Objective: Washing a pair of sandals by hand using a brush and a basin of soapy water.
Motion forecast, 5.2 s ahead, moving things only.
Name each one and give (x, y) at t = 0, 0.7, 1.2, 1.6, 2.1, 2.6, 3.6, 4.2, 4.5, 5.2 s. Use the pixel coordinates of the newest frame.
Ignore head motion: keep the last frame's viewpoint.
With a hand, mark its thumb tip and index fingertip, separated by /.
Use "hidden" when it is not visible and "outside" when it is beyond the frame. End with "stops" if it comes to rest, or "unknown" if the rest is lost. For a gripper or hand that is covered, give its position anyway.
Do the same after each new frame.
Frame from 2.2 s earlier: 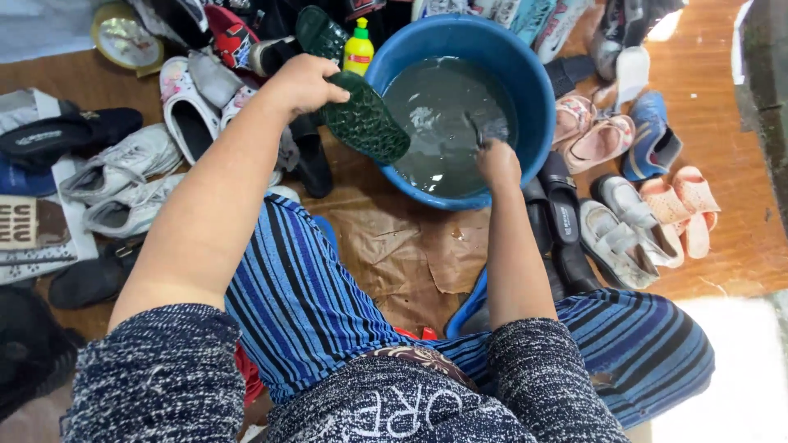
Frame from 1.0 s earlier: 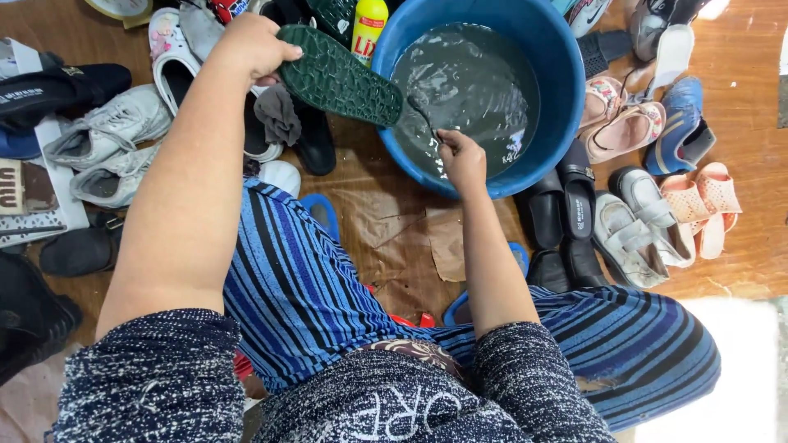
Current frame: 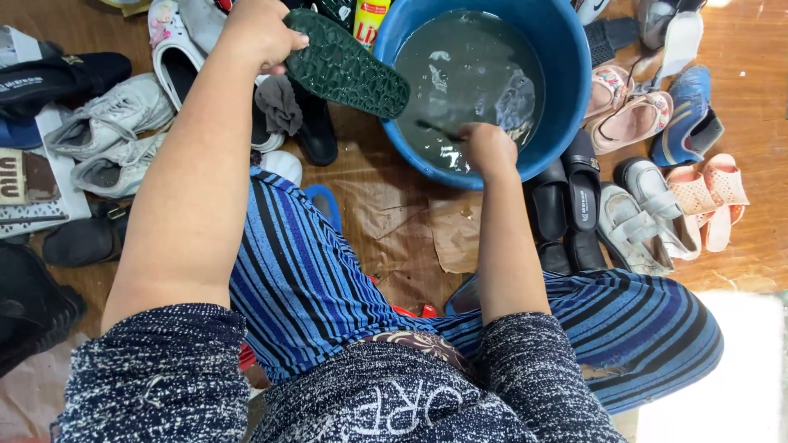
dark green sandal: (342, 65) (345, 60) (347, 64) (348, 62) (346, 64) (344, 64) (371, 71) (353, 60) stops
black toothbrush: (446, 133) (427, 120) (435, 122) (442, 118) (465, 116) (429, 117) (436, 121) (454, 122) (429, 115) (430, 119)
left hand: (299, 40)/(295, 40) (303, 35)/(298, 34) (311, 39)/(304, 33) (311, 38)/(305, 32) (309, 41)/(302, 36) (305, 41)/(297, 37) (348, 53)/(340, 37) (320, 40)/(314, 36) (314, 42)/(305, 39) (313, 48)/(302, 46)
right hand: (468, 146)/(460, 138) (453, 139)/(440, 122) (463, 137)/(447, 125) (470, 134)/(456, 123) (484, 128)/(475, 124) (462, 138)/(446, 121) (458, 114)/(454, 116) (483, 134)/(475, 125) (456, 132)/(443, 118) (458, 143)/(446, 126)

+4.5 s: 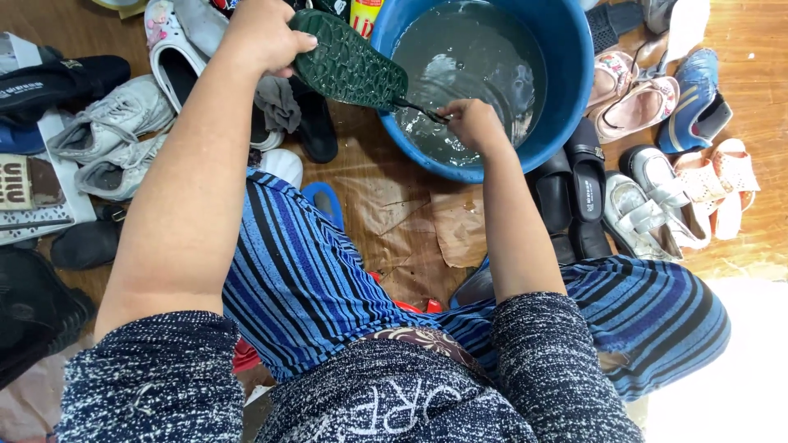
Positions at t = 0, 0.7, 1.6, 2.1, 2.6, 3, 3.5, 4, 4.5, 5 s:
black toothbrush: (427, 112) (428, 116) (470, 150) (427, 117) (426, 112) (428, 110) (471, 148) (435, 117) (457, 122) (449, 102)
left hand: (307, 43)/(299, 41) (306, 50)/(295, 48) (306, 46)/(290, 48) (302, 46)/(292, 44) (309, 52)/(298, 50) (307, 57)/(296, 52) (308, 56)/(296, 52) (316, 57)/(304, 56) (318, 54)/(303, 60) (305, 52)/(293, 53)
right hand: (455, 128)/(442, 114) (458, 139)/(445, 123) (489, 149)/(488, 154) (457, 130)/(445, 116) (457, 123)/(444, 113) (461, 122)/(447, 112) (490, 142)/(488, 148) (458, 134)/(452, 124) (482, 131)/(474, 126) (472, 121)/(466, 110)

